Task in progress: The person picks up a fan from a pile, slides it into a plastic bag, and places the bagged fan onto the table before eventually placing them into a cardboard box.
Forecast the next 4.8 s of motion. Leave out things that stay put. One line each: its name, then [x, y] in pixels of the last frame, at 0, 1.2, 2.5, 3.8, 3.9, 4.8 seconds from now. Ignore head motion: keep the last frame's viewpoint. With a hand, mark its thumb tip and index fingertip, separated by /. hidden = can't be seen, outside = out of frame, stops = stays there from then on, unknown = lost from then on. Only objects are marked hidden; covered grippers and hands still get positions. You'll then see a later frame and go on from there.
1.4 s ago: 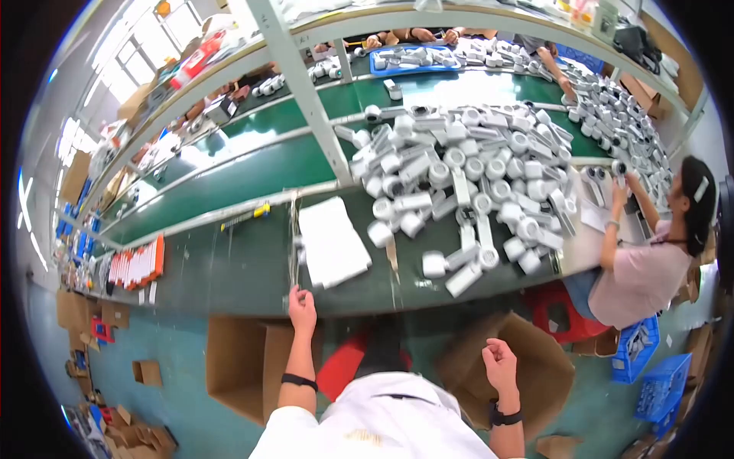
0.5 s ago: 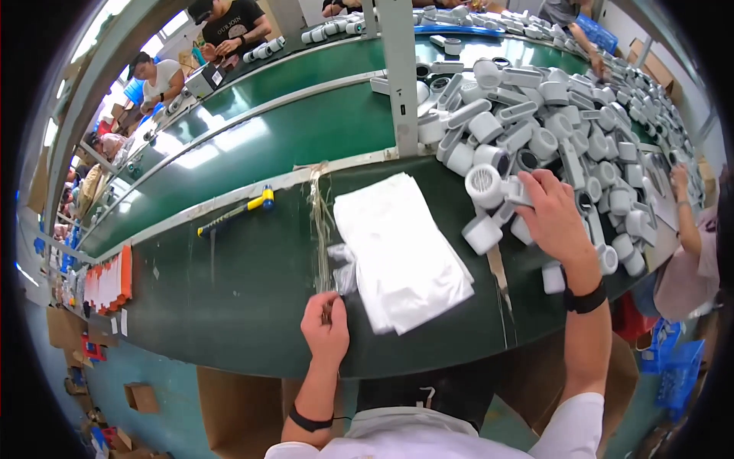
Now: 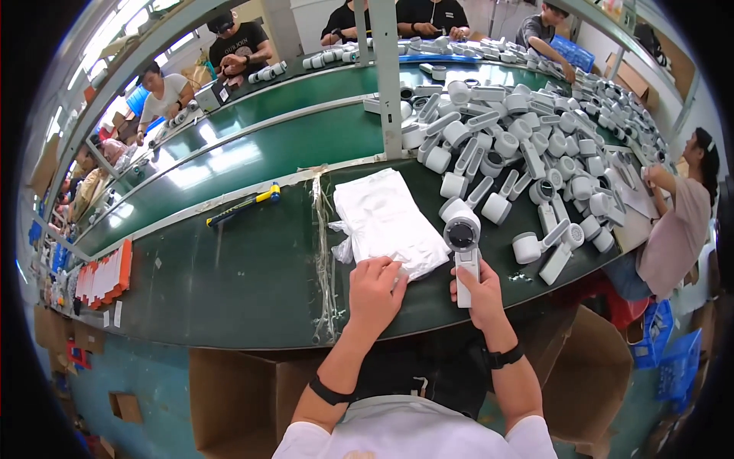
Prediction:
white handheld fan: [463, 248] [468, 259] [468, 275] [426, 286] [427, 284] [429, 272]
translucent plastic bag: hidden hidden [391, 221] [399, 228] [399, 228] [411, 236]
left hand: [404, 281]/[398, 267] [233, 317]/[232, 298] [411, 254]/[410, 251] [403, 273]/[405, 268] [409, 277]/[412, 271] [415, 282]/[415, 273]
right hand: [458, 270]/[458, 263] [462, 278]/[462, 271] [459, 297]/[459, 282] [438, 296]/[441, 264] [435, 296]/[438, 264] [439, 278]/[438, 256]

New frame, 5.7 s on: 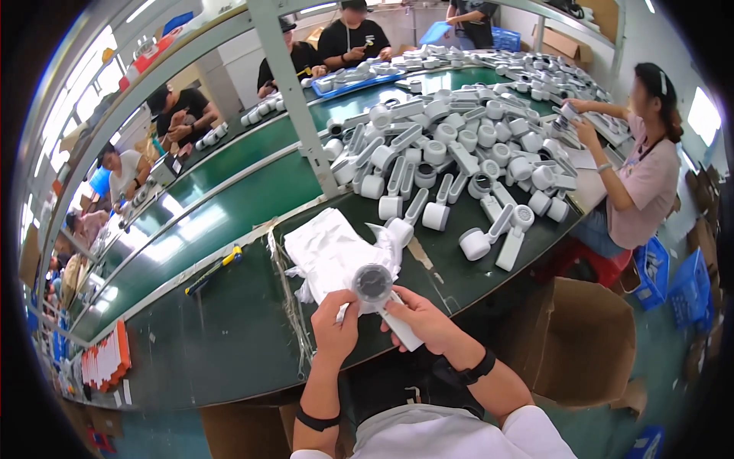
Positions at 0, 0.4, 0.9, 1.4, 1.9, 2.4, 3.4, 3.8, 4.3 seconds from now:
white handheld fan: [383, 299] [392, 282] [373, 292] [323, 301] [226, 334] [229, 324] [230, 333] stops
white handheld fan: [485, 238] [485, 238] [485, 238] [485, 238] [485, 238] [479, 231] [387, 323] [378, 316] [378, 313]
translucent plastic bag: [373, 270] [385, 269] [373, 292] [325, 296] [223, 331] [228, 320] [227, 330] stops
left hand: [355, 305]/[354, 299] [385, 337]/[385, 333] [368, 314]/[357, 297] [335, 304]/[339, 293] [238, 345]/[214, 337] [246, 334]/[220, 324] [349, 285]/[348, 281] [343, 299]/[344, 295] [342, 303]/[343, 300]
right hand: [387, 303]/[380, 292] [396, 290]/[394, 273] [386, 297]/[380, 282] [382, 305]/[380, 298] [486, 245]/[483, 222] [493, 238]/[486, 228] [400, 335]/[394, 318] [392, 331]/[388, 284] [394, 325]/[401, 270]

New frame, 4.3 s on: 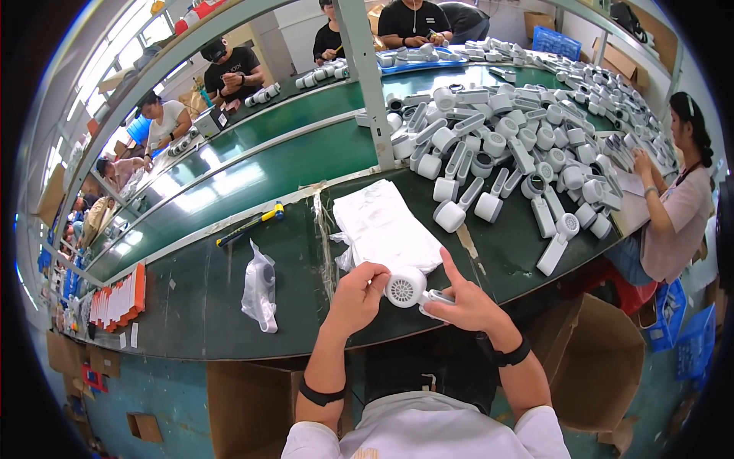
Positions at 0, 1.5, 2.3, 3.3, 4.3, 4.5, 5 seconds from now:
white handheld fan: [417, 293] [413, 279] [418, 271] [423, 261] [329, 264] [245, 278] [244, 300]
translucent plastic bag: [388, 233] [392, 239] [400, 246] [418, 254] [336, 267] [252, 280] [245, 298]
left hand: [385, 277]/[386, 274] [409, 286]/[406, 278] [413, 296]/[412, 288] [425, 323]/[427, 314] [349, 285]/[342, 273] [276, 300]/[262, 292] [253, 322]/[237, 310]
right hand: [431, 307]/[445, 254] [417, 300]/[432, 256] [425, 289]/[440, 256] [426, 282]/[437, 251] [415, 310]/[413, 306] [419, 318]/[419, 311] [430, 305]/[431, 303]

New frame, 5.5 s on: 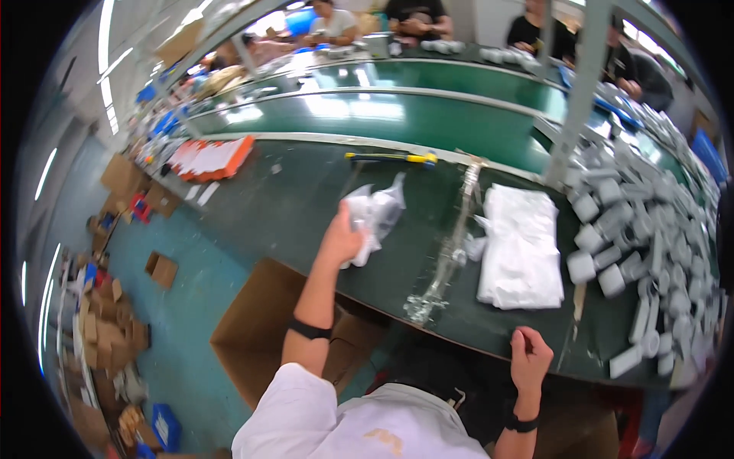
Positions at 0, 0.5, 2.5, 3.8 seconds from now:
white handheld fan: [359, 220] [376, 212] [370, 201] [414, 223]
translucent plastic bag: [360, 218] [378, 213] [371, 199] [421, 221]
left hand: [367, 226]/[350, 199] [385, 227]/[364, 186] [379, 220]/[370, 176] [402, 238]/[391, 231]

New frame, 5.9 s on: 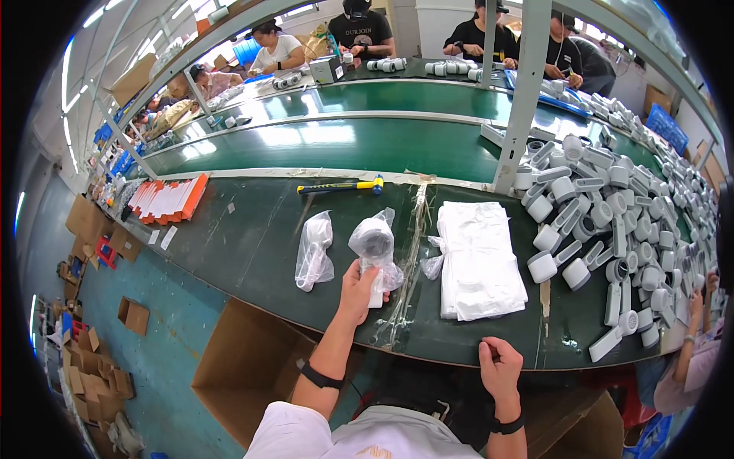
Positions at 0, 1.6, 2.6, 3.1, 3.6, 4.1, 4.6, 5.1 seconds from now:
white handheld fan: [373, 254] [374, 253] [377, 254] [369, 256] [318, 248] [287, 237] [298, 246] [298, 246]
translucent plastic bag: [375, 248] [376, 247] [377, 246] [371, 250] [321, 245] [288, 237] [297, 245] [297, 245]
left hand: [375, 265]/[378, 262] [376, 265]/[379, 263] [373, 257]/[380, 254] [370, 260]/[374, 257] [324, 253]/[325, 254] [291, 248]/[278, 252] [283, 261]/[264, 249] [406, 304]/[403, 289]

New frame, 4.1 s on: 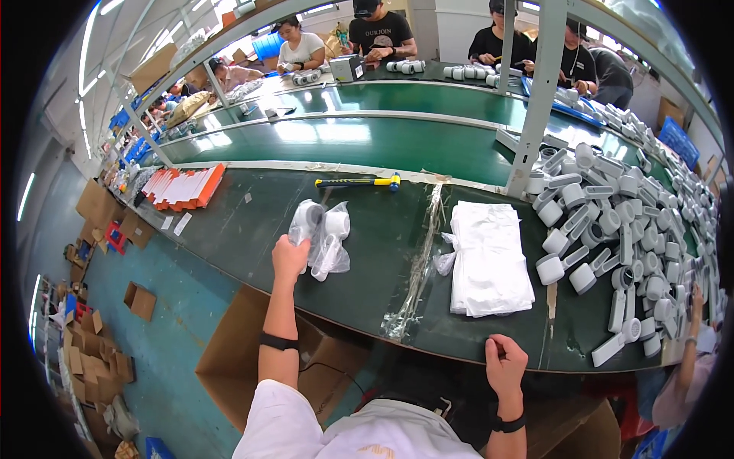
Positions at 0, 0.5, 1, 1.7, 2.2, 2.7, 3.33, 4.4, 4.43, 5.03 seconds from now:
white handheld fan: [617, 341] [617, 341] [622, 338] [593, 353] [509, 350] [495, 343] [501, 332] [496, 321] stops
translucent plastic bag: hidden hidden hidden [496, 255] [497, 257] [497, 262] [497, 273] [492, 284] [493, 284] [492, 295]
left hand: [306, 239]/[293, 243] [298, 250]/[280, 238] [416, 298]/[415, 283] [482, 299]/[482, 295] [492, 296]/[492, 291] [477, 303]/[480, 301] [474, 313]/[476, 308] [493, 347]/[496, 342] [493, 346]/[496, 341] [489, 356]/[498, 356]
right hand: [490, 341]/[492, 338] [486, 340]/[489, 336] [607, 338]/[627, 337] [577, 370]/[581, 345] [505, 360]/[516, 332] [493, 353]/[512, 314] [499, 339]/[508, 314] [491, 337]/[517, 307] [491, 337]/[517, 307] [493, 338]/[525, 303]

